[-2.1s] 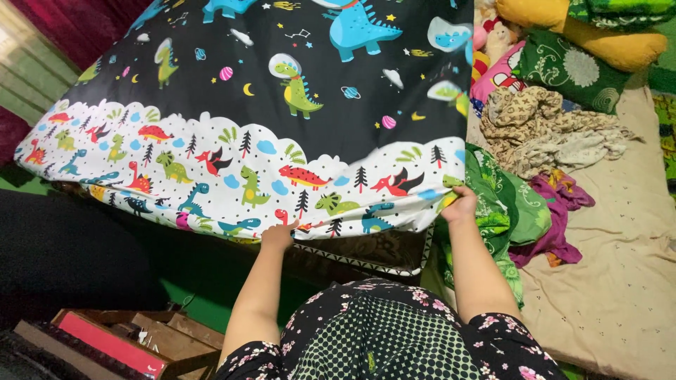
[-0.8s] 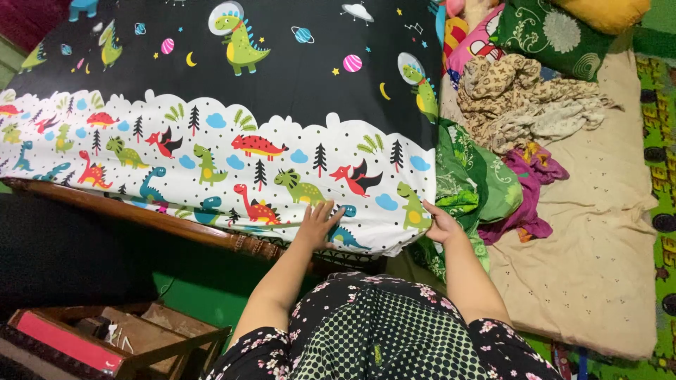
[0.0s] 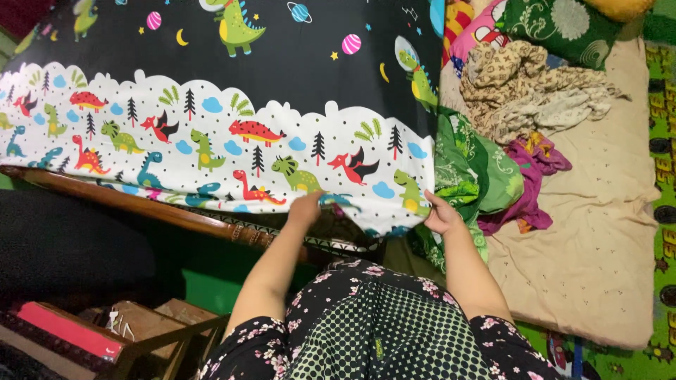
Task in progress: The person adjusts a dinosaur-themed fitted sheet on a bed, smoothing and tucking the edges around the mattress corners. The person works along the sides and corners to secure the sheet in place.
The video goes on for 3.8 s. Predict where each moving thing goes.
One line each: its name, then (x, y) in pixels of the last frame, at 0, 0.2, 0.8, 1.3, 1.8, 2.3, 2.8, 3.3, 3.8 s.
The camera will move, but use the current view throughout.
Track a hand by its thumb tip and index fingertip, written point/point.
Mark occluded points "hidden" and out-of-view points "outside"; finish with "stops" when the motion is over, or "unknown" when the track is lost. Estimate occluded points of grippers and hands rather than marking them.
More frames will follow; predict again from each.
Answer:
dinosaur-print fitted sheet: (238, 90) (237, 90) (226, 81) (217, 78) (228, 79) (254, 91) (279, 117) (305, 135) (317, 140)
left hand: (319, 205)/(327, 195) (317, 186)/(319, 180) (309, 186)/(306, 181) (329, 206)/(327, 203) (327, 213)/(328, 211) (350, 215)/(347, 216) (361, 217)/(361, 217) (389, 243)/(380, 229) (397, 235)/(398, 222)
right hand: (425, 189)/(411, 192) (439, 174)/(423, 166) (396, 200)/(396, 196) (393, 203)/(384, 194) (404, 211)/(399, 201) (408, 208)/(406, 196) (421, 219)/(424, 209) (430, 229)/(429, 233) (430, 229)/(430, 235)

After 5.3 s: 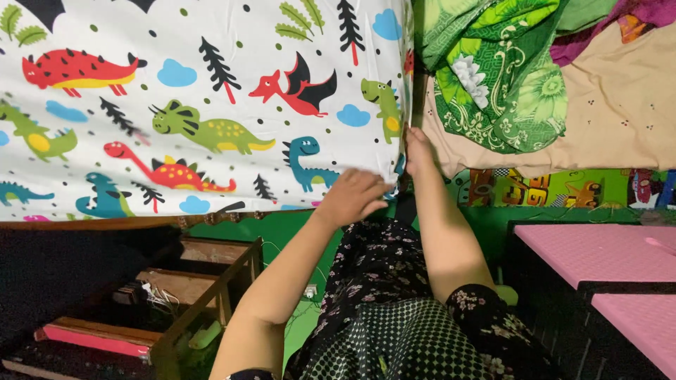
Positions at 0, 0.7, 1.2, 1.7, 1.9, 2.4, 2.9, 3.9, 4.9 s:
dinosaur-print fitted sheet: (201, 100) (218, 98) (230, 86) (227, 78) (232, 77) (208, 109) (177, 93) (164, 88) (200, 129)
left hand: (389, 207)/(391, 187) (403, 104)/(413, 76) (400, 74)/(399, 75) (411, 78)/(414, 72) (401, 146)/(409, 129) (376, 171)/(389, 150) (379, 168)/(392, 150) (389, 158)/(396, 143) (340, 186)/(341, 183)
right hand: (407, 125)/(401, 132) (401, 145)/(401, 149) (390, 167)/(389, 161) (394, 177)/(397, 170) (379, 176)/(391, 163) (380, 173)/(386, 177) (385, 160)/(384, 152) (395, 124)/(394, 123) (395, 133)/(392, 133)

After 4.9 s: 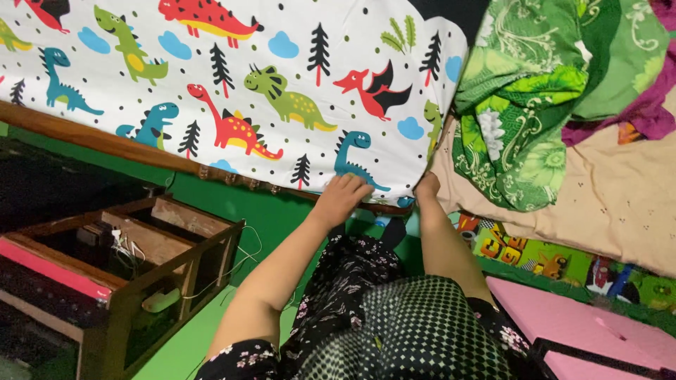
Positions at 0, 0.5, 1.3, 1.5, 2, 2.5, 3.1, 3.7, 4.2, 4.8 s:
dinosaur-print fitted sheet: (254, 79) (255, 86) (254, 90) (263, 94) (267, 97) (260, 97) (259, 88) (245, 64) (262, 75) (247, 73)
left hand: (365, 193)/(369, 191) (361, 223)/(376, 201) (380, 211)/(384, 200) (386, 218)/(389, 211) (380, 229)/(399, 207) (386, 224)/(394, 195) (391, 226)/(401, 208) (355, 233)/(368, 207) (375, 224)/(383, 199) (338, 226)/(347, 200)
right hand: (415, 170)/(411, 168) (407, 183)/(410, 173) (414, 174)/(410, 179) (420, 176)/(413, 176) (417, 185)/(415, 184) (407, 198)/(411, 203) (410, 207)/(411, 208) (394, 206)/(403, 204) (408, 196)/(408, 199) (389, 214)/(396, 213)

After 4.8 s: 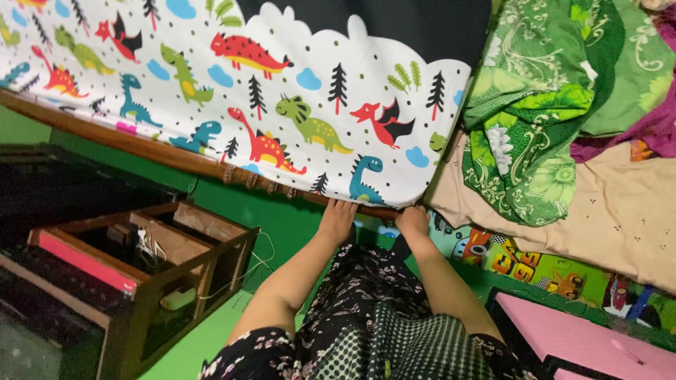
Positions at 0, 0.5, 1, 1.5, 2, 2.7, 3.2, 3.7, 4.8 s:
dinosaur-print fitted sheet: (269, 79) outside stops
left hand: (350, 223)/(358, 198) (339, 254)/(339, 237) (241, 206)/(240, 191) (100, 103)/(83, 70) (20, 18)/outside outside outside outside outside
right hand: (400, 214)/(407, 214) (400, 243)/(406, 228) (372, 126)/(391, 95) (277, 39)/outside outside outside outside outside outside

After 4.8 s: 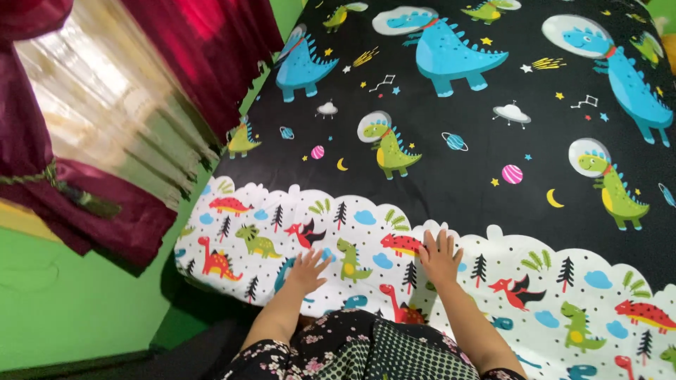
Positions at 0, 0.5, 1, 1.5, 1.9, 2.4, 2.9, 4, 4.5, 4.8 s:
dinosaur-print fitted sheet: (449, 158) (449, 158) (449, 158) (462, 198) (467, 195) (456, 189) (439, 197) (411, 185) (417, 188) (422, 194)
left hand: (327, 281)/(330, 259) (310, 299)/(313, 275) (304, 295)/(312, 276) (267, 283)/(274, 265) (255, 290)/(261, 265) (256, 293)/(261, 274) (238, 281)/(238, 262) (252, 281)/(249, 278) stops
right hand: (420, 247)/(427, 232) (436, 279)/(445, 270) (437, 299)/(447, 289) (395, 280)/(403, 275) (394, 285)/(401, 274) (387, 278)/(395, 265) (385, 275)/(397, 273) (308, 239)/(318, 226) (311, 228)/(316, 229) (319, 226)/(321, 225)

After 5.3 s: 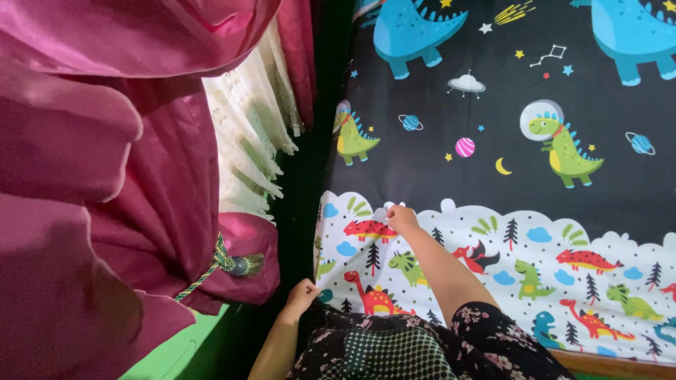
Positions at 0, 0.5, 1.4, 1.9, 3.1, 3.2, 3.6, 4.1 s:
dinosaur-print fitted sheet: (502, 169) (492, 171) (503, 160) (512, 157) (502, 142) (501, 142) (495, 138) (503, 127)
left hand: (323, 289)/(316, 288) (317, 274)/(313, 270) (306, 260)/(306, 257) (359, 249)/(355, 228) (338, 261)/(334, 253) (338, 256)/(335, 252) (343, 259)/(340, 258) (340, 256)/(339, 252)
right hand: (390, 220)/(387, 216) (378, 240)/(380, 224) (387, 280)/(383, 249) (419, 212)/(417, 197) (376, 248)/(365, 237) (383, 254)/(378, 237) (391, 269)/(373, 257) (384, 270)/(358, 241)

